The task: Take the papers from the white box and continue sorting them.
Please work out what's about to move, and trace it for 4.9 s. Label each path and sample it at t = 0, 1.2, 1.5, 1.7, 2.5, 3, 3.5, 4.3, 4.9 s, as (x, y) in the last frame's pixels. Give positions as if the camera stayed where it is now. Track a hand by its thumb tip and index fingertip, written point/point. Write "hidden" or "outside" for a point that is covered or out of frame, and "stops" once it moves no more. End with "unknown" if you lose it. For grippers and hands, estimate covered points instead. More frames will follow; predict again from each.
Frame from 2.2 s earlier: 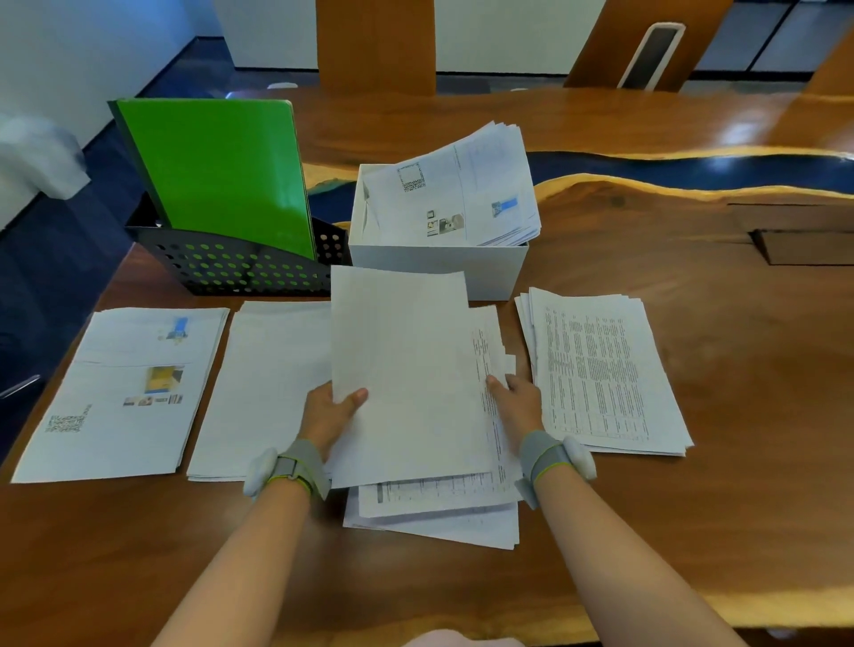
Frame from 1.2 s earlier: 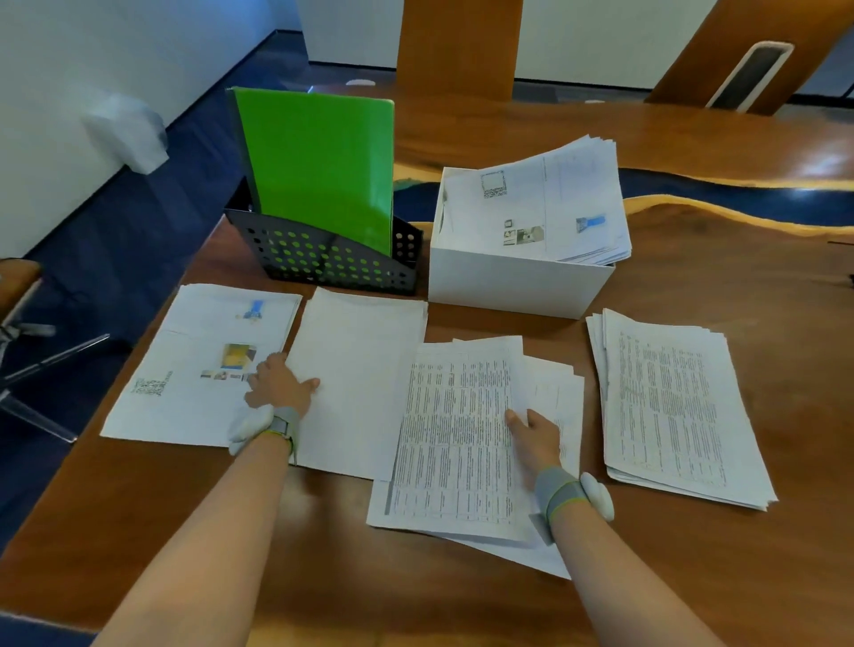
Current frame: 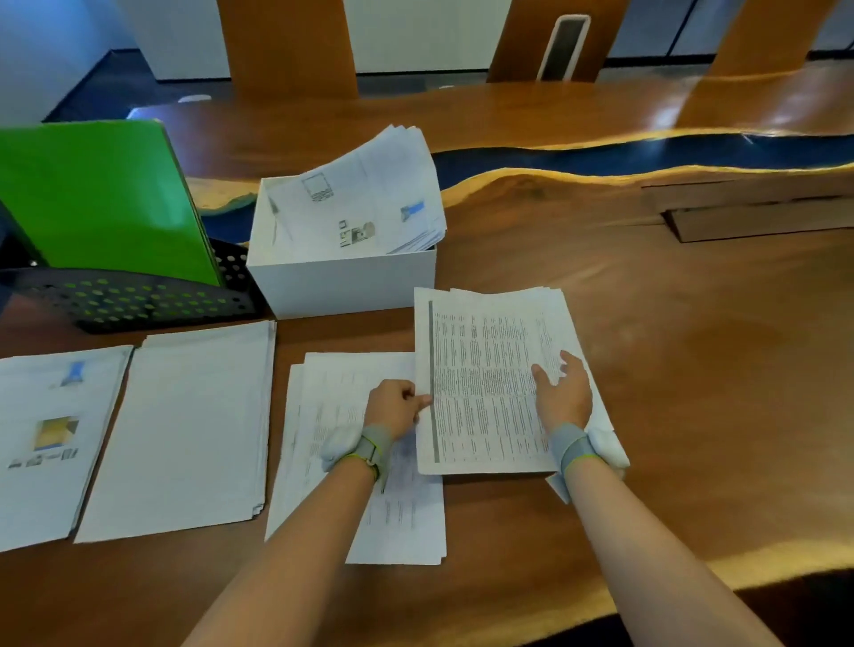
printed sheet with dark stripe: (488, 382) (532, 362) (532, 362) (532, 362) (532, 362) (532, 362) (532, 362) hidden hidden
sheets with faint printed columns: (358, 454) (371, 456) (366, 454) (367, 454) (338, 417) (341, 423) (397, 401) (522, 361) (528, 364)
left hand: (429, 399)/(413, 413) (321, 441)/(297, 423) (306, 428)/(297, 406) (308, 431)/(301, 405) (269, 412)/(267, 428) (290, 419)/(272, 405) (337, 413)/(342, 413) (476, 368)/(466, 379) (327, 414)/(322, 407)
right hand: (536, 364)/(559, 353) (421, 414)/(427, 401) (405, 429)/(412, 406) (398, 440)/(410, 404) (421, 391)/(425, 407) (420, 384)/(402, 390) (452, 379)/(450, 372) (518, 385)/(523, 369) (451, 388)/(453, 382)

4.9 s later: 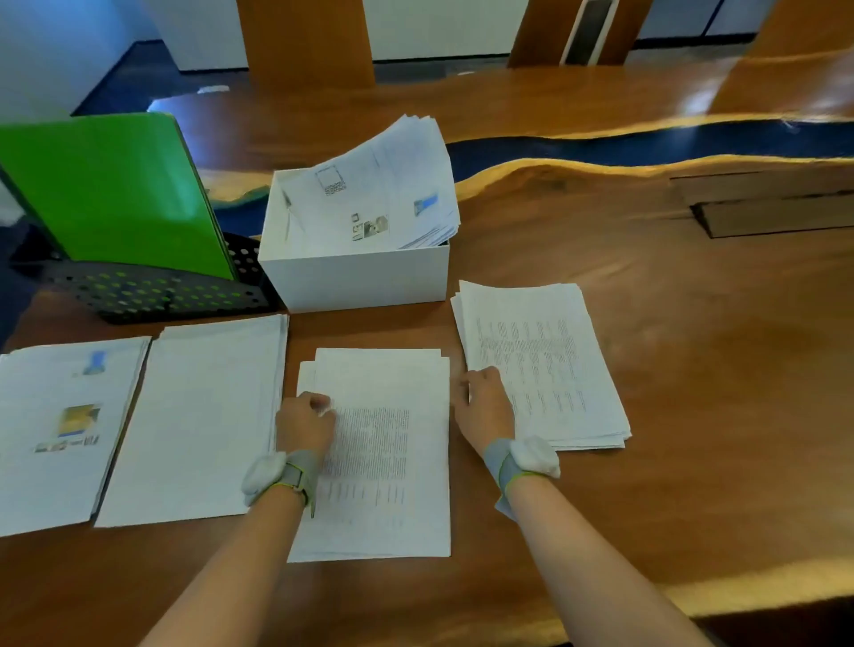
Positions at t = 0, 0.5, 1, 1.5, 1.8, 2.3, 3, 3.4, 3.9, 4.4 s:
sheets with dense text block: (375, 451) (336, 465) (304, 438) (285, 429) (298, 436) (303, 431) (308, 423) (293, 415) (318, 410) (318, 356)
left hand: (331, 411)/(326, 404) (327, 434)/(310, 432) (293, 415)/(290, 414) (245, 403)/(249, 412) (291, 407)/(285, 403) (287, 405)/(278, 403) (290, 407)/(294, 406) (260, 402)/(255, 398) (298, 405)/(291, 384) (302, 355)/(287, 326)
right hand: (457, 388)/(459, 381) (385, 440)/(388, 406) (412, 390)/(432, 378) (437, 395)/(430, 403) (421, 392)/(433, 398) (429, 386)/(441, 402) (416, 386)/(422, 395) (425, 388)/(428, 405) (410, 363)/(404, 365) (376, 347)/(398, 324)

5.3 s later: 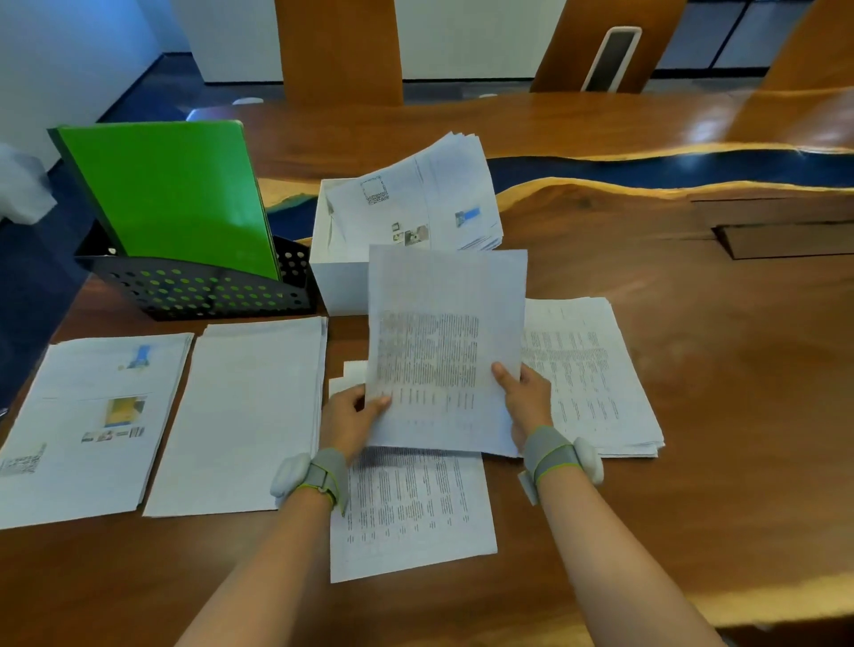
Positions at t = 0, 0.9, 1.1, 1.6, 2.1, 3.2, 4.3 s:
sheets with dense text block: (444, 350) (571, 370) (572, 373) (575, 374) (575, 374) (575, 374) hidden
sheet with printed table: (411, 496) (411, 496) (411, 496) (417, 459) (417, 470) (363, 426) (536, 386)
bunch of blank white sheets: hidden hidden hidden hidden hidden (455, 447) (431, 433)
left hand: (386, 394)/(384, 389) (528, 402)/(514, 410) (509, 404)/(496, 402) (372, 446)/(340, 422) (383, 458)/(355, 448) (316, 402)/(316, 414) (476, 393)/(472, 396)
right hand: (494, 366)/(492, 361) (591, 371)/(614, 355) (573, 374)/(584, 361) (473, 406)/(477, 407) (468, 423)/(467, 425) (478, 391)/(479, 393) (598, 363)/(607, 357)

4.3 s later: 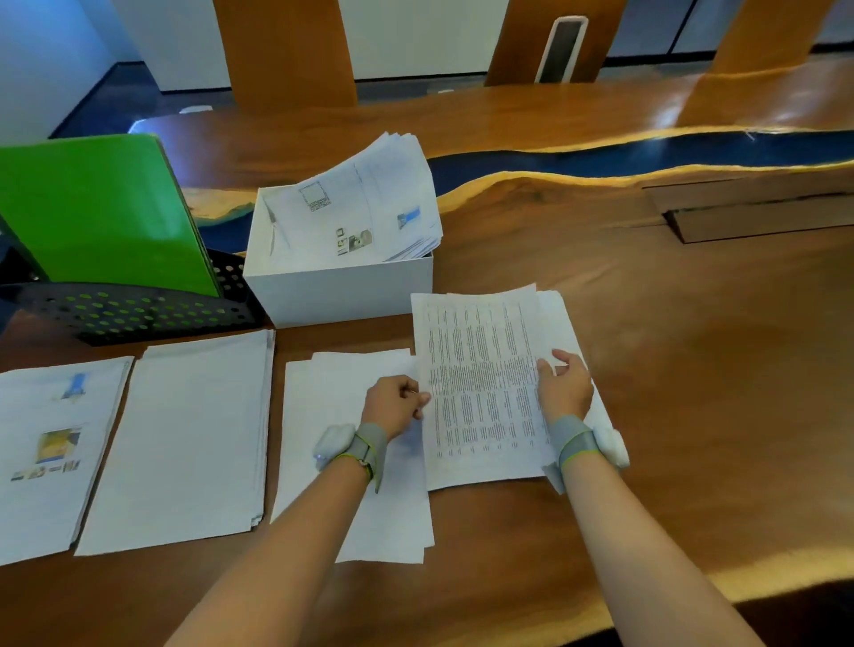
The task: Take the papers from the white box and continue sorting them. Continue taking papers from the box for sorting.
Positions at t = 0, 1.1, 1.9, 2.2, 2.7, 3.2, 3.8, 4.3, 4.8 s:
sheet with printed table: (483, 387) (526, 371) stops
bunch of blank white sheets: (340, 447) (340, 447) (337, 460) (258, 450) (198, 436) (207, 441) (168, 416) stops
papers with photos and QR code: (354, 209) (354, 209) (354, 209) (354, 209) (354, 209) (354, 209) (354, 209) (354, 209) (376, 213)
left hand: (424, 398)/(419, 401) (340, 435)/(290, 413) (308, 423)/(292, 435) (217, 402)/(180, 431) (156, 411)/(115, 383) (228, 459)/(217, 420) (304, 334)/(295, 321) (385, 186)/(368, 168) (390, 171)/(366, 140)
right hand: (544, 359)/(553, 352) (436, 392)/(432, 383) (406, 407)/(416, 392) (344, 417)/(349, 431) (265, 409)/(259, 413) (258, 394)/(267, 397) (428, 312)/(419, 314) (434, 224)/(453, 222) (435, 228)/(434, 219)

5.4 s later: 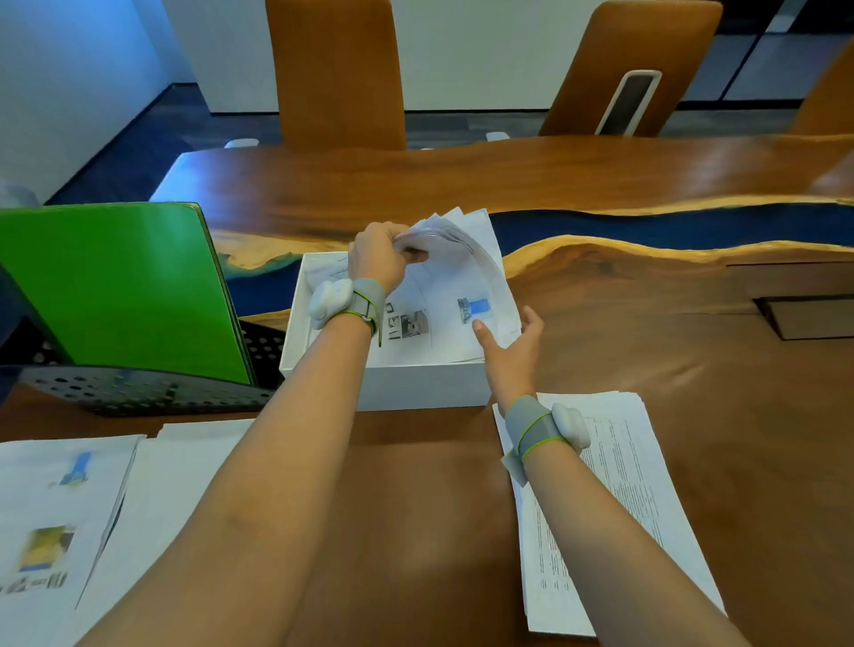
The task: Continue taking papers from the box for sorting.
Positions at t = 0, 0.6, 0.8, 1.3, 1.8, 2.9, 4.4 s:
papers with photos and QR code: (430, 293) (432, 259) (414, 300) (406, 537) (423, 608) (350, 594) (370, 592)
left hand: (425, 254)/(423, 249) (349, 210)/(331, 169) (319, 260)/(299, 237) (332, 462)/(318, 447) (354, 564)/(324, 517) (295, 573)/(287, 573) (285, 568)/(283, 554)
right hand: (474, 325)/(521, 310) (463, 306)/(511, 279) (471, 324)/(499, 310) (458, 467)/(477, 442) (481, 537)/(495, 510) (457, 578)/(470, 540) (477, 546)/(511, 588)

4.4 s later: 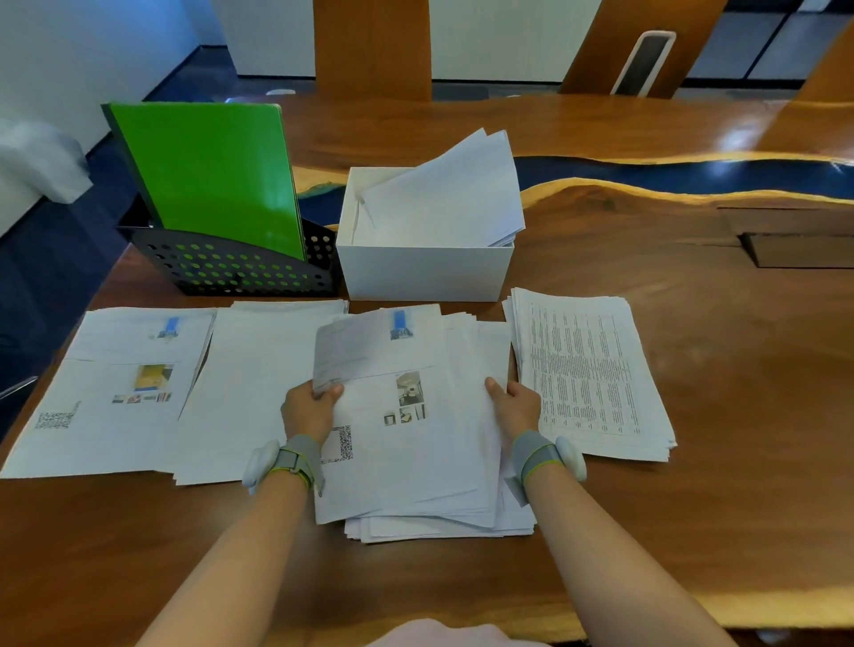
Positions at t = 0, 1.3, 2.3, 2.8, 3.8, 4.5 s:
papers with photos and QR code: (400, 414) (395, 403) (409, 439) (398, 425) (402, 412) (430, 330)
left hand: (338, 387)/(335, 382) (343, 387)/(331, 381) (368, 405)/(360, 393) (366, 396)/(357, 395) (373, 385)/(367, 385) (398, 326)/(384, 303)
right hand: (485, 381)/(510, 400) (493, 370)/(494, 379) (484, 375)/(480, 380) (451, 375)/(450, 368) (441, 386)/(450, 393) (459, 331)/(471, 316)

